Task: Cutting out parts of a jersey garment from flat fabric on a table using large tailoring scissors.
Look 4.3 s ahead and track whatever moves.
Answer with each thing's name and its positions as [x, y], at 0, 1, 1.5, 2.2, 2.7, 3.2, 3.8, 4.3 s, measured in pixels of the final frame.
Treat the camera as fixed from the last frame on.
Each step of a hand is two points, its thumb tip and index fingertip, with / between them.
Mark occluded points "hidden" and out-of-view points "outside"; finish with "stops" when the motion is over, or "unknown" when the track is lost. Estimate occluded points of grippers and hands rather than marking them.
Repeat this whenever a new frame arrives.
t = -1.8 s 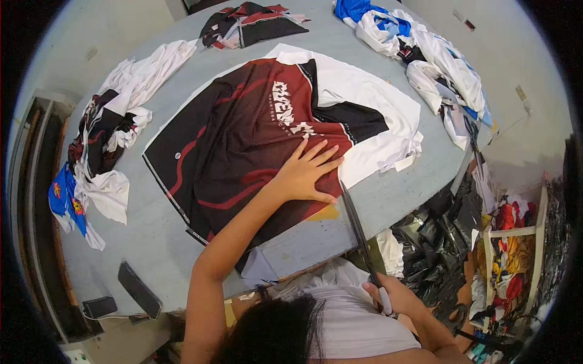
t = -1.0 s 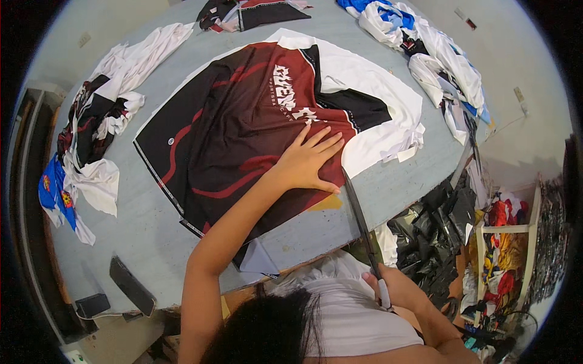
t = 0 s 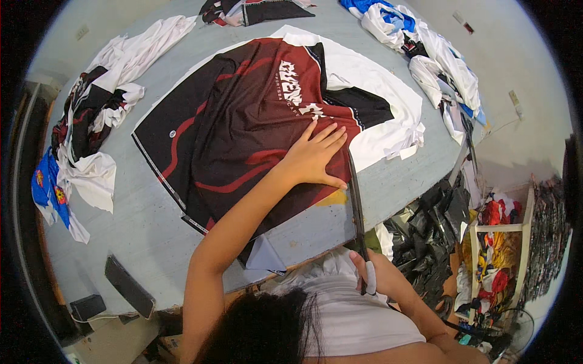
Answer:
large black tailoring scissors: [359, 223] [353, 223] [371, 222] [376, 218] [377, 211] [373, 194] [390, 194] [367, 192]
maroon and black jersey panel on white fabric: [276, 116] [277, 117] [262, 139] [251, 137] [245, 145] stops
left hand: [343, 188]/[345, 134] [298, 116]/[291, 89] [336, 123]/[330, 116] [315, 165]/[320, 134] [326, 144]/[319, 125] [318, 156]/[308, 114] [319, 157]/[326, 130] [318, 157]/[324, 128]
right hand: [350, 256]/[361, 270] [345, 252]/[347, 267] [371, 254]/[382, 267] [384, 250]/[390, 256] [390, 252]/[396, 253] [387, 225]/[400, 231] [404, 222]/[410, 230] [381, 224]/[393, 232]

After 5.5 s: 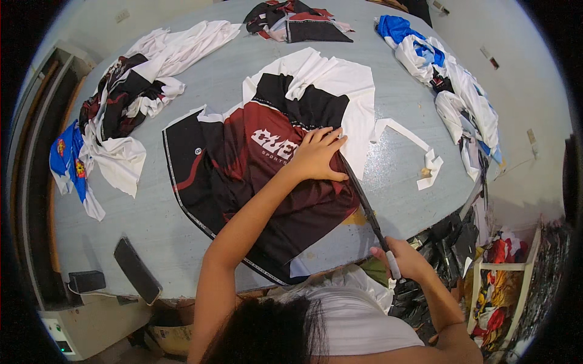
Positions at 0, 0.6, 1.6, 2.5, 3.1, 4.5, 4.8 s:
large black tailoring scissors: [371, 215] [369, 217] [359, 213] [358, 212] [357, 212] [375, 210] [376, 211]
right hand: [372, 250]/[387, 255] [370, 251]/[385, 261] [356, 244]/[368, 261] [351, 245]/[365, 256] [349, 243]/[359, 260] [385, 242]/[392, 249] [387, 242]/[393, 247]

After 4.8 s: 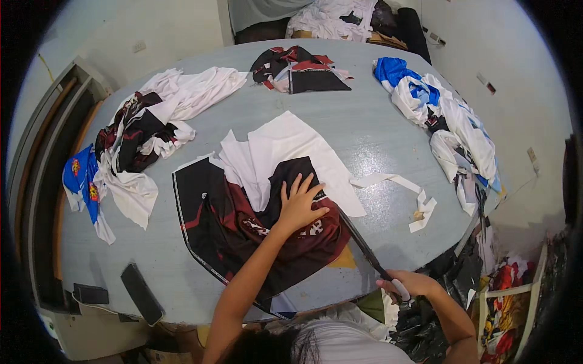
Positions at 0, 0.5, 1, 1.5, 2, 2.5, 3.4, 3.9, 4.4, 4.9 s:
large black tailoring scissors: [369, 254] [370, 253] [366, 250] [365, 251] [361, 253] [357, 254] [352, 241] [348, 235] [345, 232] [342, 225]
left hand: [327, 209]/[321, 188] [329, 207]/[314, 206] [328, 217]/[325, 192] [330, 218]/[330, 189] unknown
right hand: [378, 282]/[386, 286] [379, 281]/[387, 287] [376, 281]/[389, 284] [368, 282]/[389, 283] [362, 284]/[381, 286] [357, 282]/[376, 292] [349, 267]/[366, 274] [343, 257]/[360, 267] [340, 254]/[354, 267] [335, 247]/[350, 259]

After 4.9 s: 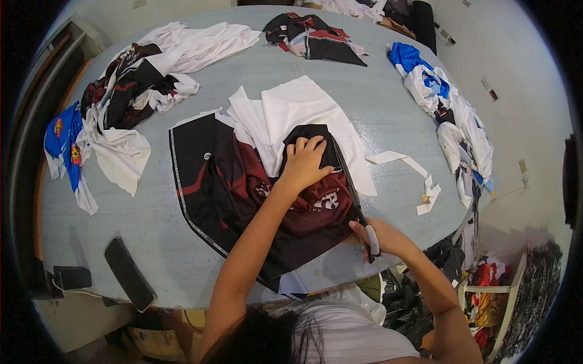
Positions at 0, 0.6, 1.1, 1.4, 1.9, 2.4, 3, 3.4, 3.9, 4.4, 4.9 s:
large black tailoring scissors: [356, 200] [351, 190] [350, 183] [348, 182] [345, 167] [378, 174] [396, 241] [389, 268] [389, 272] [384, 282] [371, 274]
maroon and black jersey panel on white fabric: [270, 183] [269, 183] [270, 182] [271, 183] [272, 182] [272, 178] [287, 140] [301, 152] [292, 157] stops
left hand: [330, 172]/[323, 143] [330, 172]/[322, 143] [330, 172]/[324, 143] [330, 173]/[324, 144] [330, 172]/[324, 143] [333, 183]/[323, 154] [255, 122]/[247, 101] [309, 264]/[304, 229] [371, 210]/[380, 208] [365, 209]/[373, 200] [366, 223]/[371, 190]
right hand: [350, 222]/[360, 237] [347, 209]/[359, 230] [346, 201]/[358, 223] [345, 198]/[354, 219] [341, 179]/[350, 207] [377, 182]/[378, 203] [399, 258]/[388, 273] [389, 304]/[386, 302] [394, 307]/[392, 309] [386, 312]/[384, 321] [363, 306]/[367, 315]

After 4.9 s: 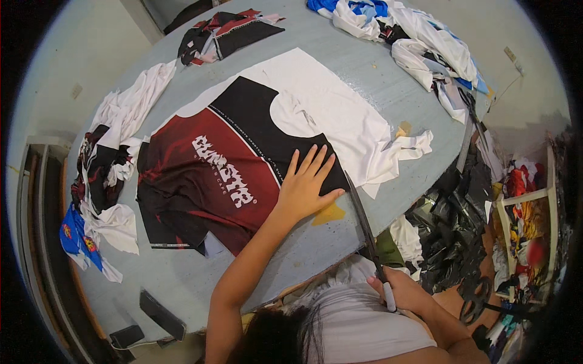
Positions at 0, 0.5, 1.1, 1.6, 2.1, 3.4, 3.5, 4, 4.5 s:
large black tailoring scissors: [370, 242] [371, 241] [371, 232] [372, 222] [366, 212] [359, 184] [359, 185] [358, 172] [378, 215]
right hand: [368, 281]/[382, 285] [368, 279]/[381, 281] [368, 270]/[386, 275] [372, 258]/[385, 256] [362, 245]/[379, 251] [359, 215]/[380, 229] [359, 214]/[380, 228] [369, 197]/[391, 220] [407, 253]/[408, 250]

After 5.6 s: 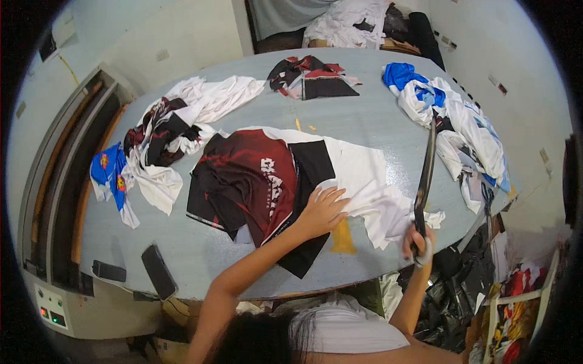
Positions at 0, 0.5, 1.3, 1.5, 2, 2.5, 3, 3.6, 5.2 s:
large black tailoring scissors: [421, 200] [465, 225] [444, 219] [438, 217] [441, 224] [439, 221] [406, 173] [366, 129] [361, 257]
maroon and black jersey panel on white fabric: [283, 187] [278, 189] [304, 194] [294, 192] [270, 183] [278, 187] [260, 179] [253, 178] [257, 179]
left hand: [343, 215]/[348, 199] [362, 207]/[356, 187] [374, 179]/[368, 161] [302, 193]/[279, 178] [327, 176]/[321, 158] [317, 153]/[297, 147] [235, 148]/[222, 142] [222, 151]/[214, 144] [309, 229]/[308, 199]
right hand: [418, 232]/[412, 237] [464, 247]/[453, 255] [418, 235]/[416, 238] [418, 233]/[416, 237] [428, 234]/[421, 240] [431, 233]/[423, 241] [396, 185]/[388, 195] [364, 141]/[363, 151] [379, 287]/[388, 288]

